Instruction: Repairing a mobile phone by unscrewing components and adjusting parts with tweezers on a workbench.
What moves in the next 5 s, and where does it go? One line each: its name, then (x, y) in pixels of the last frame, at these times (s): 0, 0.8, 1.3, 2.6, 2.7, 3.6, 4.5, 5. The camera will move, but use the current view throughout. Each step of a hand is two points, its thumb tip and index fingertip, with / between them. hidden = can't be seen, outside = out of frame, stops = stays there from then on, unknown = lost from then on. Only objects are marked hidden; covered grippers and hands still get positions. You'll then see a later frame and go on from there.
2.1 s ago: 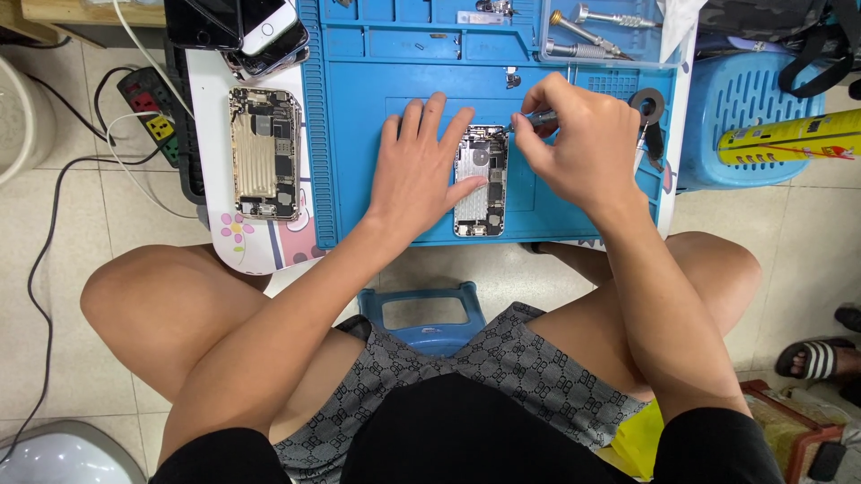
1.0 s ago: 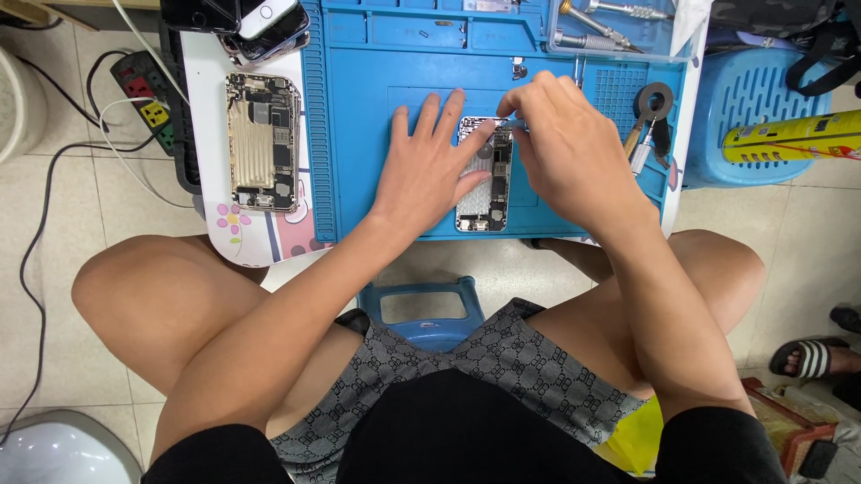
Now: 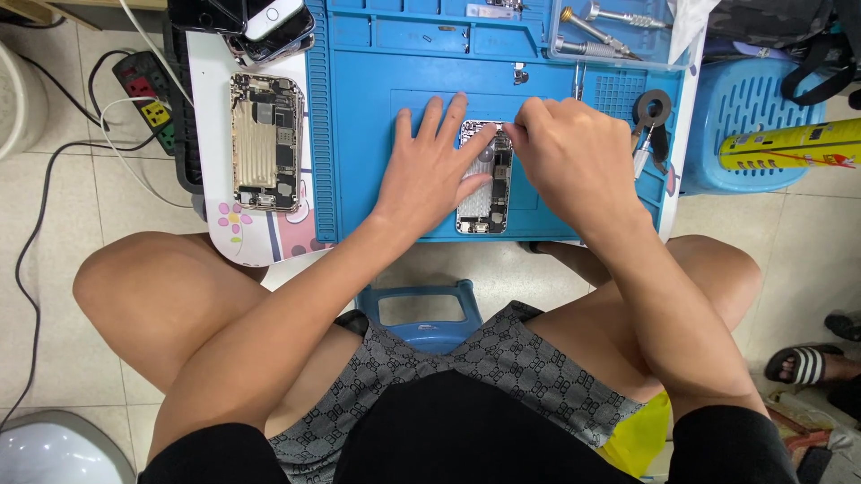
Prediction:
blue-handled precision screwdriver: hidden hidden hidden (491, 126) (490, 121) (522, 120) (725, 113) (702, 141)
right hand: (522, 123)/(533, 131) (516, 118)/(533, 110) (498, 126)/(512, 147) (517, 140)/(512, 122) (519, 136)/(518, 117) (534, 131)/(535, 119) (665, 122)/(672, 103) (625, 146)/(631, 133)

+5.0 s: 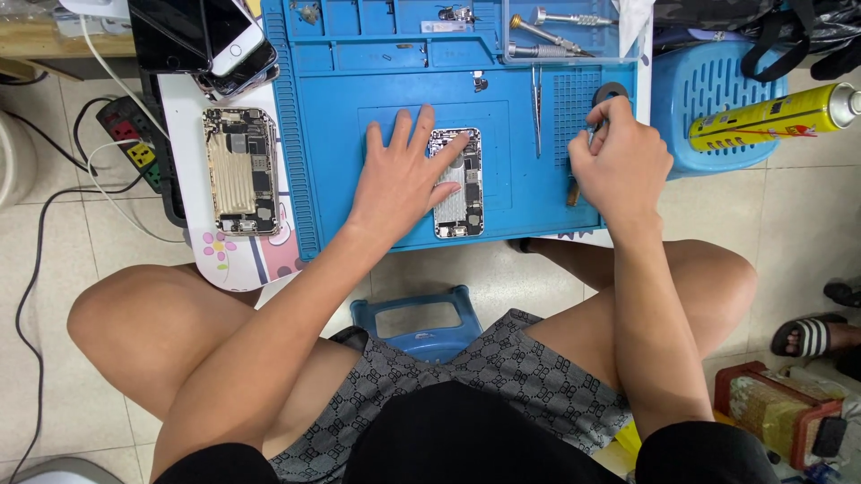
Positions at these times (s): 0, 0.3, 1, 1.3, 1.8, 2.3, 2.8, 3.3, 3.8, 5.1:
blue-handled precision screwdriver: (592, 134) (591, 137) (576, 129) stops
silver precision screwdriver: (600, 154) (606, 151) (617, 146) (650, 117) (517, 134) (503, 130) (503, 130) (503, 130) (500, 137) (474, 142)
left hand: (456, 181)/(461, 136) (456, 182)/(459, 136) (457, 181)/(449, 127) (459, 181)/(452, 127) (456, 186)/(463, 126) (457, 185)/(466, 125) (460, 182)/(464, 120) (459, 182)/(464, 119) (458, 182)/(463, 119) (459, 181)/(450, 120)
right hand: (589, 140)/(592, 127) (586, 139)/(587, 130) (619, 159)/(632, 164) (624, 129)/(640, 109) (501, 135)/(509, 127) (492, 131)/(498, 122) (488, 135)/(498, 120) (488, 137)/(497, 120) (487, 143)/(495, 129) (492, 152)/(483, 132)

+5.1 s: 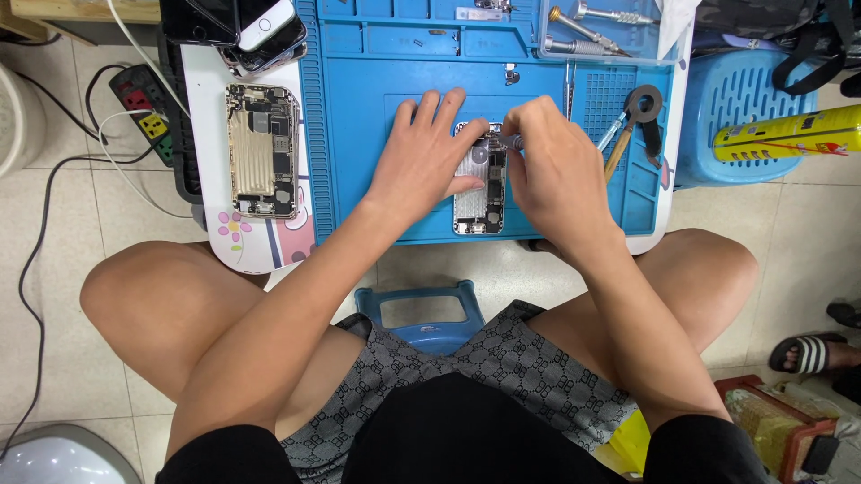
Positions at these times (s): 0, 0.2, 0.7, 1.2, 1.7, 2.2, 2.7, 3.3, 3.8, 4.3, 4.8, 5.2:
silver precision screwdriver: (506, 141) (514, 140) (518, 132) (518, 130) (528, 127) (520, 129) (526, 125) (526, 126) (526, 126) (514, 122) stops
right hand: (519, 152)/(513, 131) (503, 134)/(526, 122) (517, 133)/(515, 109) (528, 139)/(522, 105) (516, 126)/(527, 98) (519, 141)/(518, 93) (518, 131)/(518, 74) (519, 140)/(520, 85) (519, 137)/(520, 86) (508, 116)/(507, 83) (507, 129)/(510, 104) (508, 122)/(514, 96)

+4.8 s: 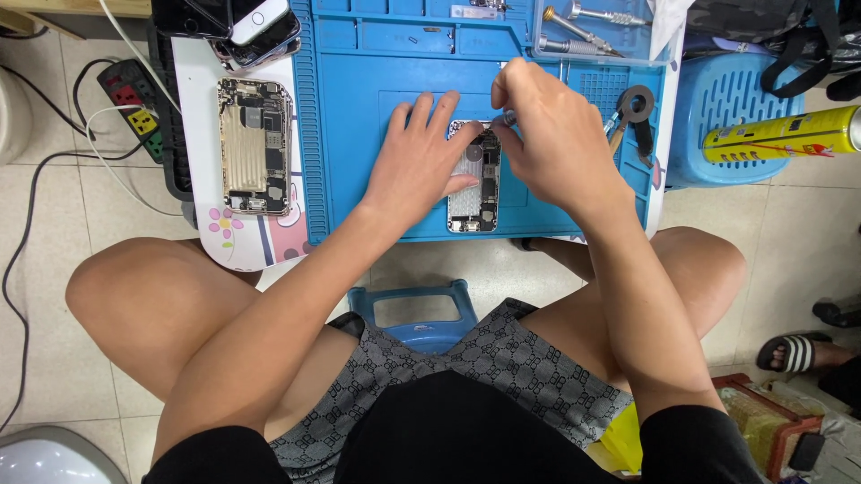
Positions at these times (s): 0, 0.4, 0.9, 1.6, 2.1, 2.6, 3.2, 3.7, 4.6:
silver precision screwdriver: (506, 120) (510, 117) (506, 123) (507, 126) (513, 122) (540, 115) (655, 128) (632, 155) hidden
right hand: (502, 126)/(506, 101) (504, 119)/(510, 93) (519, 136)/(503, 104) (519, 139)/(502, 101) (502, 116)/(511, 98) (521, 119)/(534, 102) (656, 135)/(663, 113) (636, 156)/(643, 140) (549, 108)/(562, 67)

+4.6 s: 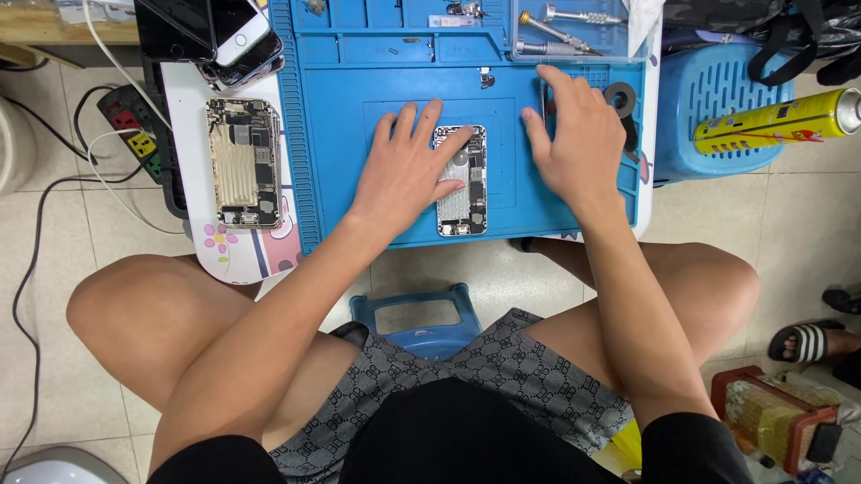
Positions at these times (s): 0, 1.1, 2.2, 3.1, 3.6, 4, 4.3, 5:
metal tweezers: (545, 102) (563, 122) (527, 138) (516, 141) stops
right hand: (531, 109)/(540, 69) (552, 112)/(551, 106) (499, 133)/(498, 130) stops

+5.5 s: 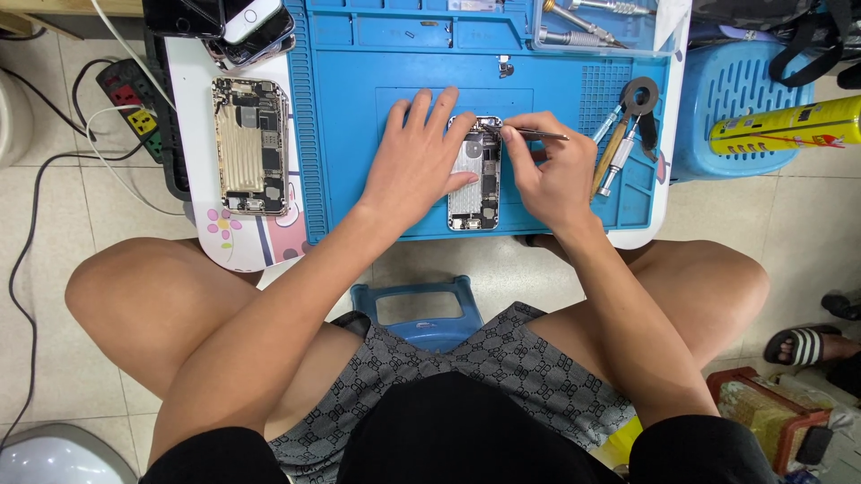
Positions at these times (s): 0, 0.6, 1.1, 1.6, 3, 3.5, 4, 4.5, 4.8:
metal tweezers: (533, 133) (531, 134) (534, 134) (534, 133) (532, 105) stops
right hand: (509, 131)/(506, 126) (508, 133)/(506, 127) (510, 132)/(509, 126) (510, 131)/(508, 125) (513, 98)/(504, 101) (517, 95)/(506, 99) (515, 96)/(503, 100) (511, 100)/(507, 98) (513, 98)/(509, 93)

